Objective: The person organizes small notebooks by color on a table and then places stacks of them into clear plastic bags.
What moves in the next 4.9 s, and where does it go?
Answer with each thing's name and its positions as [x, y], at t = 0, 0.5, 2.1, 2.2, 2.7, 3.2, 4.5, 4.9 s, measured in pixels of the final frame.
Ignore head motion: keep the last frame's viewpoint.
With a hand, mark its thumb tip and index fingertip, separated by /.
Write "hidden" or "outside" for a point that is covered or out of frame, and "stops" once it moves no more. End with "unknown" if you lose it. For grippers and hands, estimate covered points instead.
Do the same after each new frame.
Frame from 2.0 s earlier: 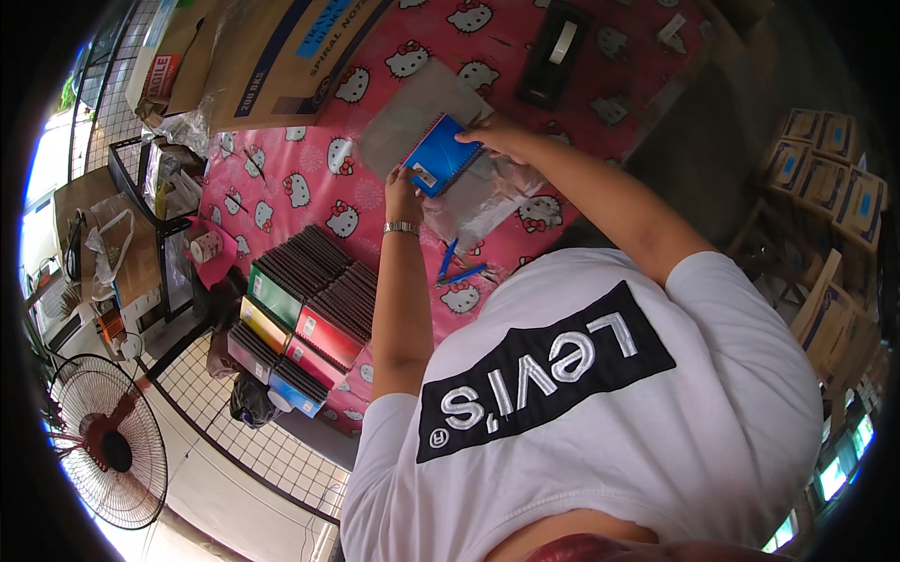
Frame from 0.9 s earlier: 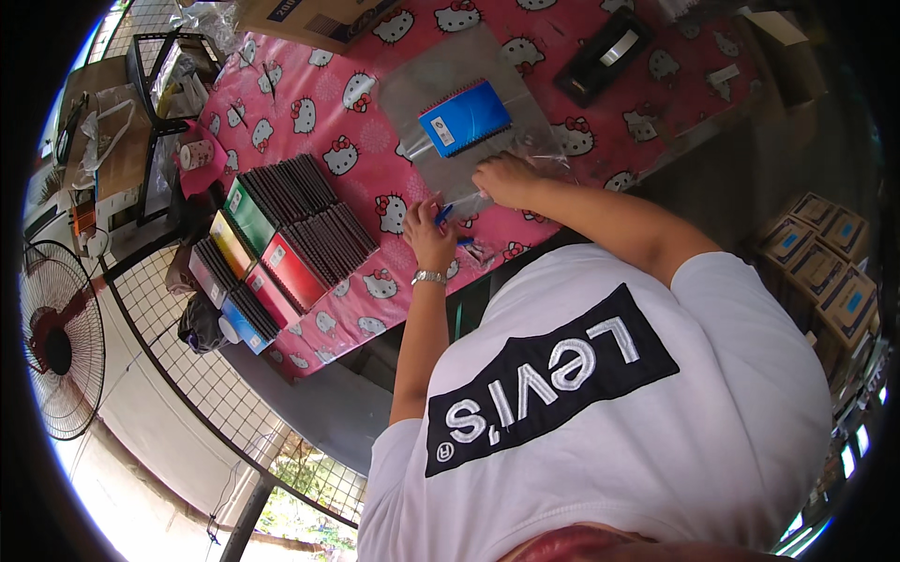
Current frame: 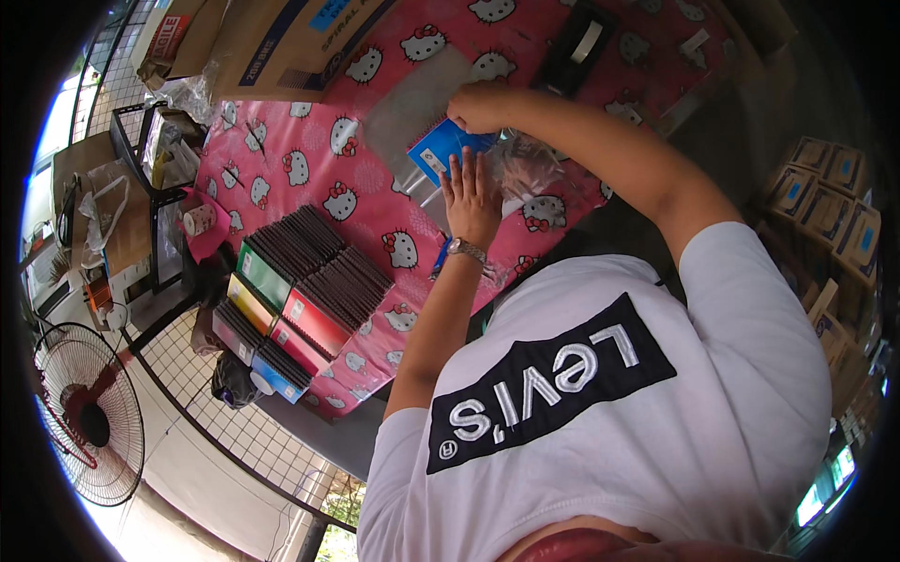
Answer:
stack of spiral notebooks with blue cover: [450, 150] [455, 140] [454, 142] [458, 139] [453, 129] [452, 133] [445, 144] [450, 144]
clear plastic wrapping sheet: [457, 157] [453, 135] [464, 144] [467, 146] [460, 135] [459, 136] [445, 147] [450, 146]
black tape dispenser: [575, 52] [575, 52] [575, 52] [575, 52] [575, 52] [584, 40] [602, 38] [602, 38]
left hand: [492, 188]/[475, 156] [498, 190]/[477, 151] [448, 153]/[431, 127] [441, 152]/[427, 129] [443, 148]/[441, 150] [456, 155]/[442, 138] [464, 169]/[455, 145] [479, 178]/[453, 150]
right hand: [475, 123]/[469, 123] [426, 87]/[422, 77] [464, 118]/[463, 114] [495, 107]/[494, 100] [448, 199]/[442, 157] [577, 89]/[584, 68] [467, 147]/[463, 127] [445, 122]/[446, 102]

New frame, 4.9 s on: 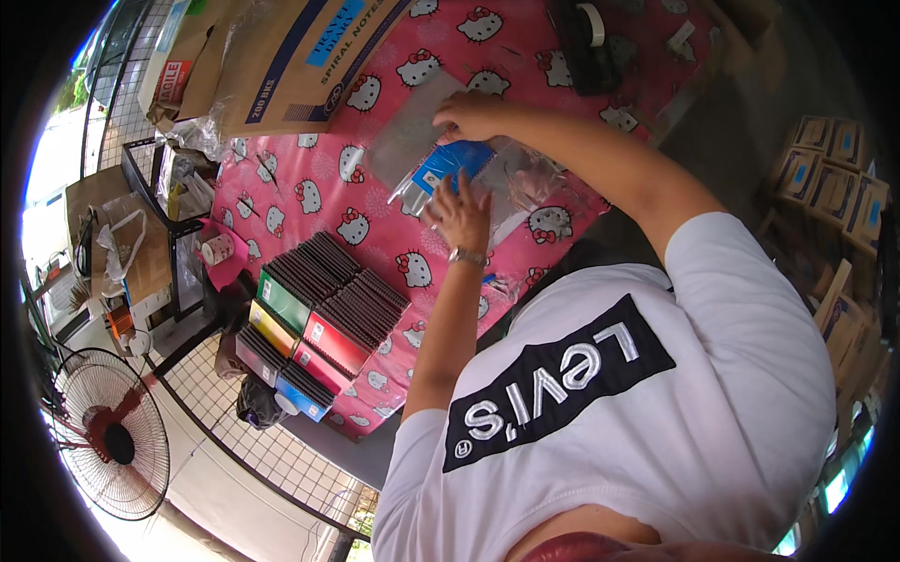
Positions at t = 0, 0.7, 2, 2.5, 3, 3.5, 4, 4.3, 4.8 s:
stack of spiral notebooks with blue cover: [451, 166] [492, 190] [490, 184] [494, 184] [487, 186] [485, 216] [491, 219] stops
clear plastic wrapping sheet: [451, 169] [486, 187] [486, 180] [489, 181] [483, 183] [485, 213] [490, 214] [489, 212] [492, 220]
left hand: [483, 196]/[455, 172] [468, 200]/[467, 178] [479, 205]/[463, 187] [482, 202]/[473, 179] [464, 205]/[442, 186] [490, 245]/[470, 218] [433, 229]/[437, 208] [470, 229]/[472, 200] [483, 239]/[482, 216]
right hand: [444, 146]/[443, 127] [506, 183]/[486, 173] [600, 64]/[600, 65] [501, 150]/[503, 147] [484, 182]/[479, 154] [525, 221]/[478, 180] [512, 179]/[492, 162] [500, 201]/[477, 185] [518, 219]/[504, 212]

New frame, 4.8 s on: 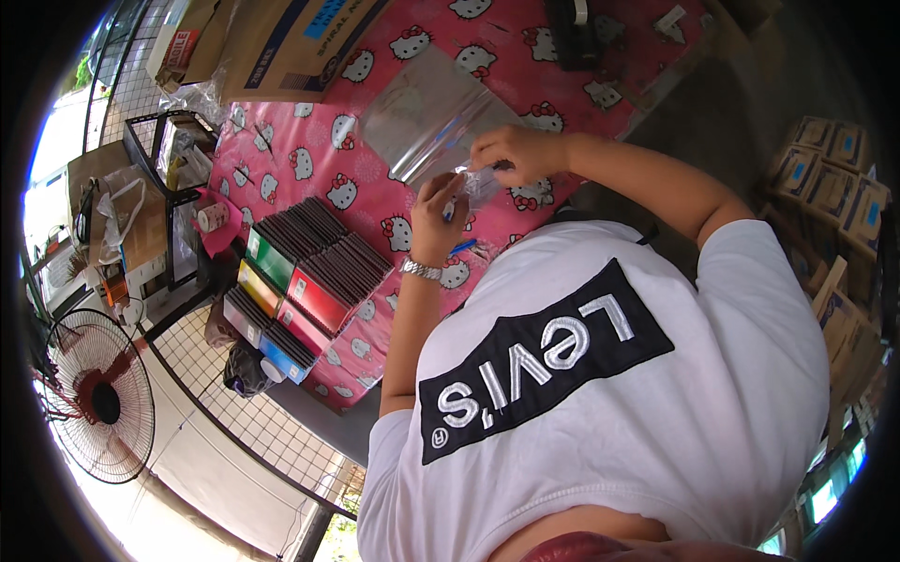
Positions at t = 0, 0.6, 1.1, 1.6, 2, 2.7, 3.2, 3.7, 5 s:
stack of spiral notebooks with blue cover: [475, 184] [464, 174] [473, 169] [475, 164] [481, 167] hidden hidden hidden hidden
stack of assorted spiral notebooks: hidden hidden hidden hidden hidden hidden hidden [249, 311] [362, 330]
left hand: [463, 201]/[463, 178] [459, 188]/[452, 189] [461, 186]/[449, 165] [456, 179]/[452, 164] [458, 183]/[455, 160] [416, 190]/[422, 179] [241, 321]/[239, 311] [254, 313]/[247, 318] [347, 353]/[344, 327]
right hand: [498, 181]/[484, 174] [476, 130]/[481, 123] [589, 68]/[587, 70] [459, 161]/[457, 133] [495, 168]/[473, 142] unknown

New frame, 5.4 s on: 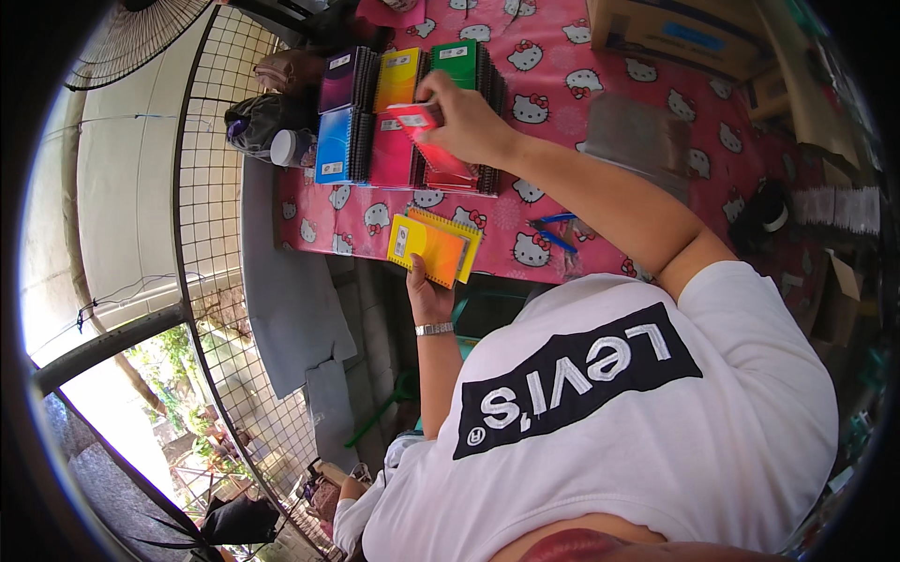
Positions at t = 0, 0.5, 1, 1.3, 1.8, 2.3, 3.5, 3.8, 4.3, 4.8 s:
stack of assorted spiral notebooks: [432, 246] [417, 254] [418, 255] [420, 273] [447, 268] [454, 281] [617, 183] [611, 179] [616, 180] [605, 180]
red spiral notebook: [433, 142] [412, 259] [416, 259] [380, 255] hidden hidden hidden hidden hidden hidden
pink spiral notebook: [391, 152] [391, 152] [367, 201] [424, 283] [446, 278] [451, 291] hidden hidden hidden hidden
blue spiral notebook: [333, 146] [333, 146] [333, 146] [333, 145] [339, 150] [339, 143] [632, 204] hidden hidden hidden
left hand: [409, 256]/[423, 237] [393, 269]/[407, 248] [373, 276]/[400, 244] [388, 280]/[401, 254] [413, 272]/[424, 254] [418, 292]/[432, 272] [601, 204]/[608, 151] [598, 199]/[606, 154] [607, 205]/[604, 161] [600, 203]/[607, 169]
right hand: [421, 141]/[424, 100] [404, 141]/[419, 112] [356, 185]/[344, 156] [357, 170]/[347, 168] [362, 177]/[345, 175] [350, 172]/[337, 173] [626, 203]/[646, 165] [615, 196]/[633, 167] [621, 206]/[652, 158] [607, 196]/[636, 163]

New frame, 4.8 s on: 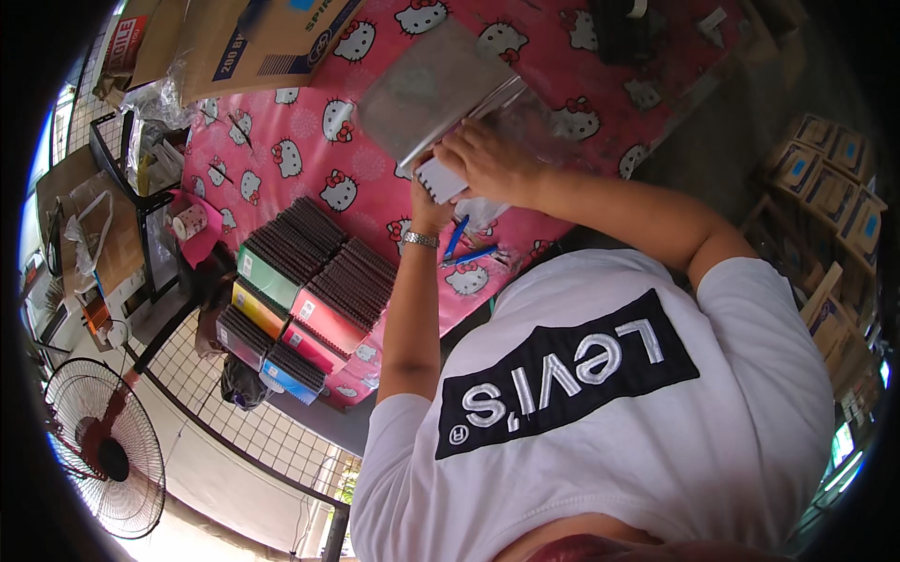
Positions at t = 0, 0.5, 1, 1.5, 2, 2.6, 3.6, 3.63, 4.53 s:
stack of assorted spiral notebooks: [446, 174] [448, 122] stops
clear plastic wrapping sheet: [450, 98] [450, 98] [450, 98] [471, 145] [470, 141] [462, 120] stops
left hand: [470, 184]/[442, 151] [425, 137]/[411, 128] [427, 187]/[412, 177] [455, 240]/[450, 231] [441, 184]/[437, 175] [513, 170]/[486, 130] [508, 167]/[486, 129] [507, 167]/[487, 128] [435, 133]/[421, 110]
right hand: [459, 196]/[444, 138] [458, 93]/[492, 96] [496, 197]/[495, 183] [492, 199]/[492, 187] [483, 174]/[476, 165] [495, 75]/[491, 63] [419, 61]/[423, 59] [420, 59]/[424, 57] [481, 123]/[472, 115]

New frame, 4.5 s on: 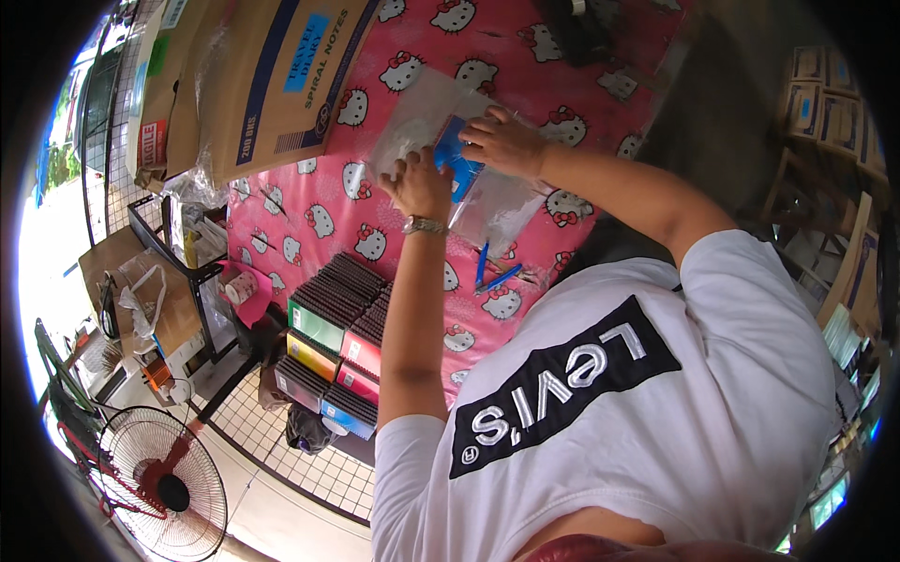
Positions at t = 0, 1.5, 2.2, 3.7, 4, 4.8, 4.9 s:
stack of assorted spiral notebooks: [456, 159] [456, 149] [453, 149] [454, 155] [457, 154] [487, 173] [487, 175]
clear plastic wrapping sheet: [457, 155] [460, 150] [457, 152] [459, 159] [463, 156] [479, 170] [479, 172]
left hand: [442, 173]/[425, 155] [455, 165]/[443, 153] [454, 157]/[451, 156] [482, 180]/[459, 156] [495, 173]/[463, 151] [461, 189]/[458, 166] [460, 183]/[454, 164]
right hand: [478, 155]/[468, 150] [473, 158]/[465, 149] [493, 138]/[485, 103] [473, 152]/[467, 133] [447, 142]/[447, 124] [489, 169]/[472, 159] [483, 167]/[470, 156]

